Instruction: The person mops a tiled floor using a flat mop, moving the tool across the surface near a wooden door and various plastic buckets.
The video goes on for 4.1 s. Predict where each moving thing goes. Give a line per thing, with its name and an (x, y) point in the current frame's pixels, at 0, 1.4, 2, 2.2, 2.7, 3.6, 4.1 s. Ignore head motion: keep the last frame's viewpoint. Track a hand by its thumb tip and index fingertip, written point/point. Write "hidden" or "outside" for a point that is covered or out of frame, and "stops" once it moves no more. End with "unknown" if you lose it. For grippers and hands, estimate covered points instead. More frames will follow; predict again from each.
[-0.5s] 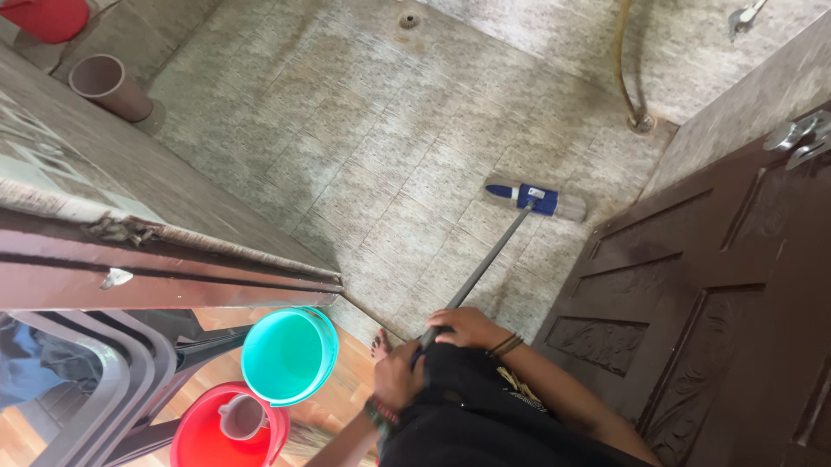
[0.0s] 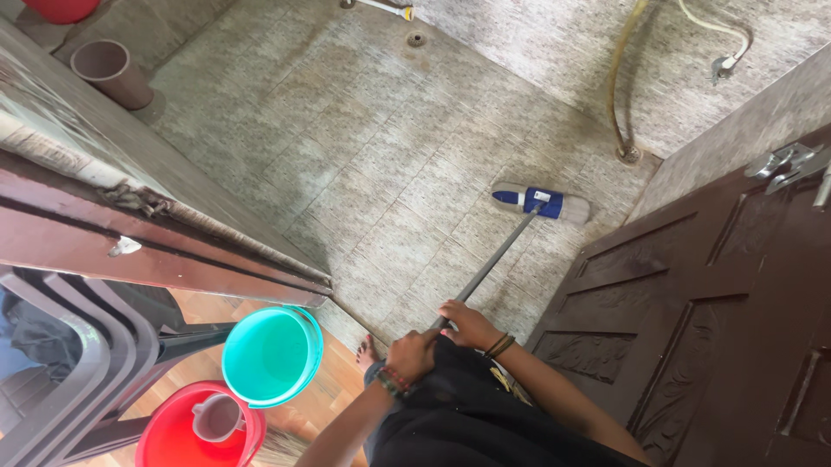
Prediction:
blue flat mop with grey handle: (504, 249) (515, 239) (467, 271) (465, 271) (496, 241) (468, 256) (476, 255)
left hand: (435, 343)/(438, 330) (456, 331)/(458, 315) (387, 387)/(393, 365) (390, 388)/(393, 370) (426, 328)/(431, 315) (395, 361)/(403, 342) (407, 362)/(410, 345)
right hand: (441, 333)/(437, 308) (462, 309)/(454, 293) (411, 361)/(399, 343) (414, 363)/(402, 344) (439, 315)/(434, 292) (415, 345)/(405, 326) (423, 339)/(418, 320)

